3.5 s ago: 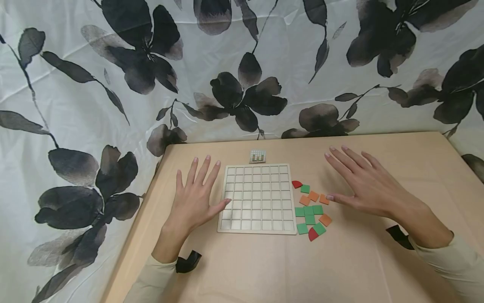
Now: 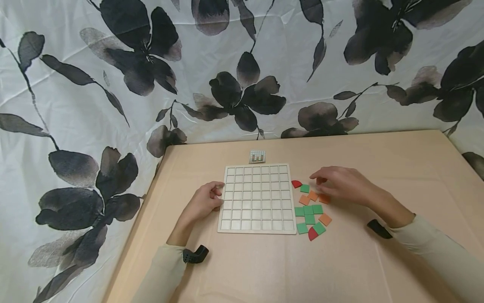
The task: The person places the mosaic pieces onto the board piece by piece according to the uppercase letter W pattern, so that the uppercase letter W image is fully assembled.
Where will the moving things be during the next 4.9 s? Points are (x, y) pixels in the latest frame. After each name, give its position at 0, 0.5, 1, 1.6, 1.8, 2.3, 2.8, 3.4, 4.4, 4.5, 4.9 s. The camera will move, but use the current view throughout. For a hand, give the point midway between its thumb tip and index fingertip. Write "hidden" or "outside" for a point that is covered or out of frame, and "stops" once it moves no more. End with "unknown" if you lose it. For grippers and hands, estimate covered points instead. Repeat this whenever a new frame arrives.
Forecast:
green square mosaic tile: (305, 189) (305, 189) (304, 189) (308, 183) (308, 183) (309, 182) (309, 182) (310, 181) (308, 178) (308, 178) (304, 178)
right hand: (316, 185) (308, 188) (305, 190) (308, 185) (308, 184) (309, 184) (309, 183) (311, 183) (311, 180) (310, 179) (306, 178)

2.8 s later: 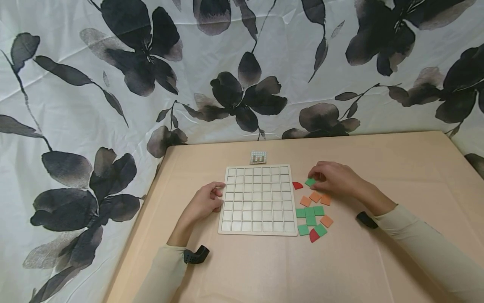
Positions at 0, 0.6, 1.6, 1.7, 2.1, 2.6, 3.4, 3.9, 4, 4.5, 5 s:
green square mosaic tile: (310, 183) (311, 182) (310, 179) (309, 179) (306, 179) (301, 178) (292, 179) (288, 179) (287, 179) (283, 182) (279, 185)
right hand: (310, 185) (313, 184) (312, 181) (311, 180) (307, 179) (302, 179) (292, 181) (288, 181) (287, 181) (282, 183) (278, 185)

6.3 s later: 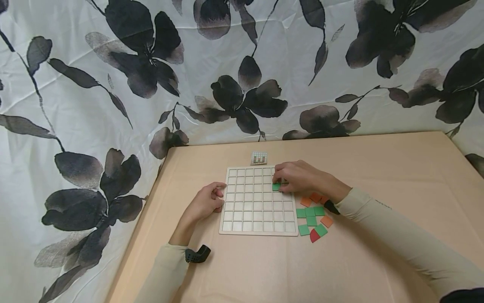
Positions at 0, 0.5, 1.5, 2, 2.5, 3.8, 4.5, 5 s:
right hand: (276, 188) (279, 186) (304, 191) (311, 196) (315, 199) stops

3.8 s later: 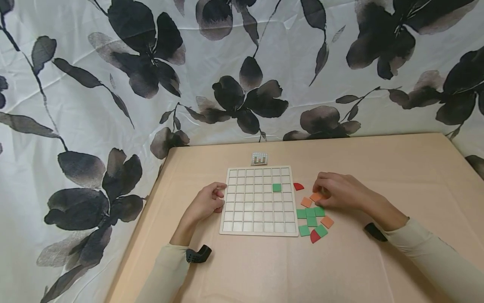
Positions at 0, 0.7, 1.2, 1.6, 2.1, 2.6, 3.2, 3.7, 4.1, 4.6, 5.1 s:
orange square mosaic tile: (315, 197) (315, 196) (315, 196) (315, 196) (315, 195) (313, 192) (306, 192) (300, 192) (295, 193) (290, 194) (285, 194)
right hand: (317, 200) (318, 199) (317, 198) (316, 198) (316, 196) (314, 194) (307, 193) (301, 193) (297, 196) (291, 195) (285, 196)

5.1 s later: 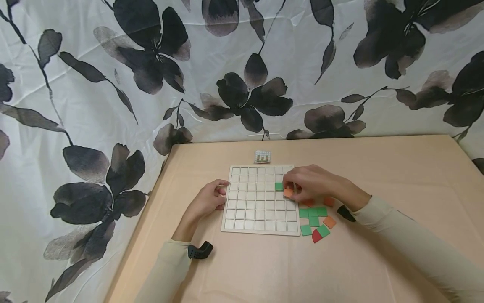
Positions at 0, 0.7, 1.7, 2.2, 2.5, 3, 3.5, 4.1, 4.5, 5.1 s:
right hand: (288, 195) (284, 192) (280, 195) (281, 195) (286, 195) (300, 195) (314, 202) (320, 213) (321, 215) (324, 209)

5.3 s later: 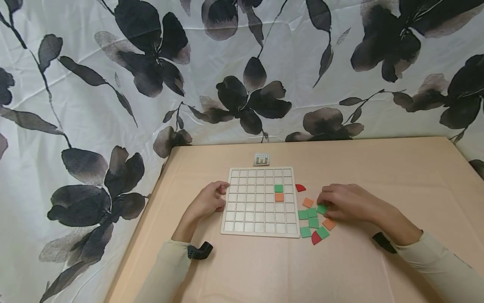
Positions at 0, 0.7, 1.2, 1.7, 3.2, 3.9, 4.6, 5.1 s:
green square mosaic tile: (321, 210) (321, 208) (322, 208) (323, 204) (302, 196) (295, 198) (288, 200) (284, 203)
right hand: (323, 212) (323, 211) (323, 211) (323, 208) (303, 199) (294, 201) (287, 202) (284, 203)

